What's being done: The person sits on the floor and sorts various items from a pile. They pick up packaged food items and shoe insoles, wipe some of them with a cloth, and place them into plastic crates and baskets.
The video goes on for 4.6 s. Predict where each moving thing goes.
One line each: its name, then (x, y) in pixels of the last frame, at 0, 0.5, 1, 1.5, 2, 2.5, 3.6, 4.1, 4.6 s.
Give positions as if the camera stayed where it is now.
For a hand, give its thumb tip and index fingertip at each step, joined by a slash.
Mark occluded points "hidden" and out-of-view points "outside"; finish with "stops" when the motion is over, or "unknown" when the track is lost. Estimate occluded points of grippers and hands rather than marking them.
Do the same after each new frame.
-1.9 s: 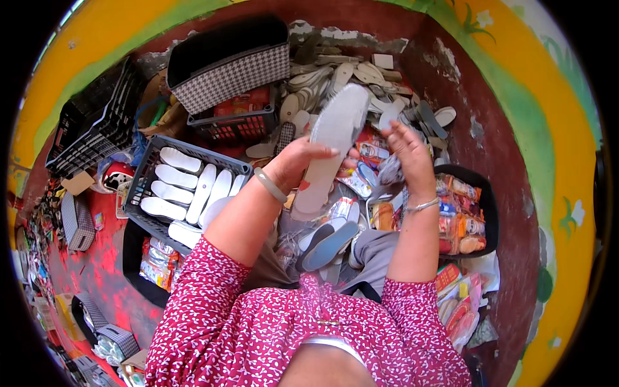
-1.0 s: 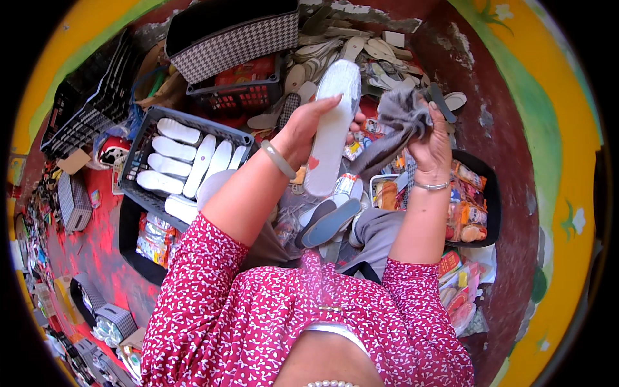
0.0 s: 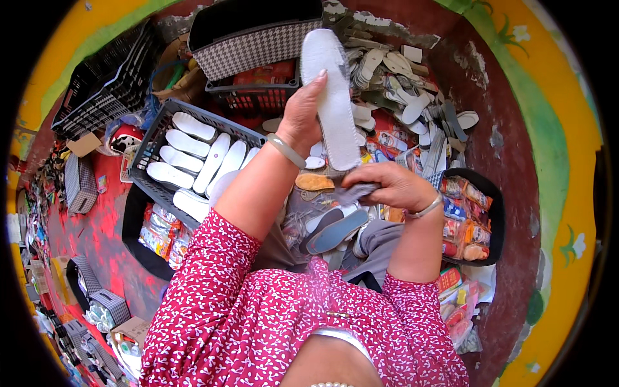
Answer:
small stack of white insoles: (331, 99) (369, 154) (366, 149) (316, 100) (310, 95) (342, 118) (362, 149) (297, 101) (319, 103)
grey wiping cloth: (356, 192) (413, 129) (406, 128) (349, 143) (368, 168) (355, 195) (398, 129) (337, 152) (349, 149)
left hand: (325, 74)/(343, 78) (376, 119)/(382, 128) (372, 116)/(377, 122) (297, 71)/(312, 73) (284, 72)/(293, 69) (326, 80)/(360, 85) (367, 120)/(366, 119) (273, 73)/(279, 72) (284, 82)/(291, 80)
right hand: (368, 186)/(351, 172) (436, 111)/(432, 99) (403, 122)/(410, 104) (356, 162)/(346, 144) (368, 159)/(362, 151) (355, 154)/(343, 148) (400, 137)/(397, 114) (348, 177)/(332, 169) (355, 159)/(347, 153)

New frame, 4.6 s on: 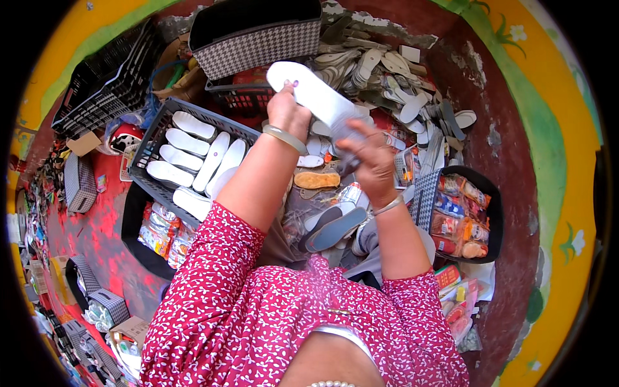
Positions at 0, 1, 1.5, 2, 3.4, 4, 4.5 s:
small stack of white insoles: (317, 99) (356, 121) (355, 100) (168, 110) (196, 142) (191, 143) (187, 146)
grey wiping cloth: (348, 140) (366, 183) (364, 187) (361, 192) hidden hidden hidden
left hand: (284, 78)/(290, 77) (343, 87)/(354, 87) (367, 120)/(358, 108) (162, 111)/(162, 101) (184, 148)/(182, 148) (193, 141)/(179, 138) (194, 145)/(186, 143)
right hand: (354, 150)/(346, 144) (361, 141)/(355, 147) (360, 142)/(369, 130) (361, 165)/(362, 155) (325, 178)/(326, 172) (321, 178)/(324, 173) (319, 189)/(322, 185)

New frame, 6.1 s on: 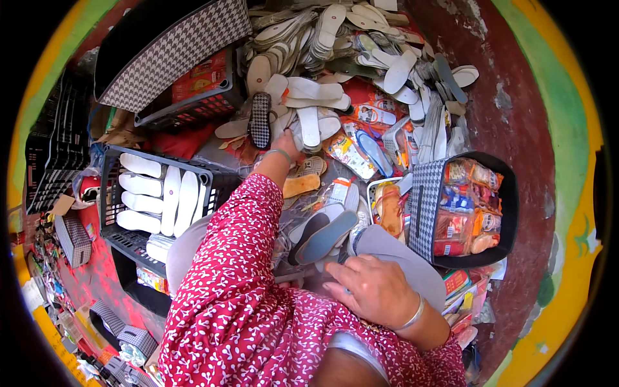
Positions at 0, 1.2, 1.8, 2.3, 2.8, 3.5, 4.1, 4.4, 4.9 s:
grey wiping cloth: hidden (386, 256) (387, 227) (380, 219) (400, 251) (383, 272) (376, 254) (373, 245) hidden
thick tied bundle of white insoles: (311, 127) (381, 281) (385, 227) (401, 217) (424, 251) (385, 261) (291, 295) (277, 287) (318, 282)
left hand: (299, 151)/(287, 133) (336, 262)/(344, 197) (353, 211)/(358, 163) (345, 212)/(352, 199) (352, 214)/(354, 158) (321, 184)/(333, 168) (274, 192)/(343, 160) (294, 231)/(332, 178) (345, 261)/(364, 203)
right hand: (333, 287)/(336, 270) (421, 215)/(405, 175) (413, 177)/(400, 150) (398, 181)/(406, 147) (421, 224)/(424, 187) (376, 245)/(378, 204) (332, 234)/(325, 229) (376, 209)/(387, 186) (368, 213)/(374, 212)

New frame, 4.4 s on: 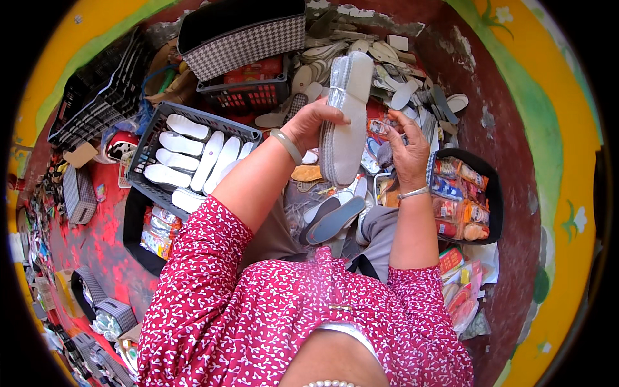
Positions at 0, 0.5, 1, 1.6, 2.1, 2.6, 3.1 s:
grey wiping cloth: (386, 155) hidden hidden (396, 165) (390, 161) (387, 168) hidden
thick tied bundle of white insoles: (344, 118) (358, 142) (362, 146) (355, 170) (346, 153) (347, 162) (348, 162)
left hand: (346, 118)/(363, 106) (372, 141)/(380, 126) (371, 145)/(379, 130) (376, 150)/(383, 139) (360, 112)/(375, 128) (369, 128)/(374, 132) (368, 140)/(365, 97)
right hand: (386, 130)/(392, 112) (382, 132)/(386, 128) (389, 128)/(396, 123) (396, 123)/(395, 111) (389, 129)/(400, 104) (379, 144)/(392, 113) (381, 141)/(387, 115)

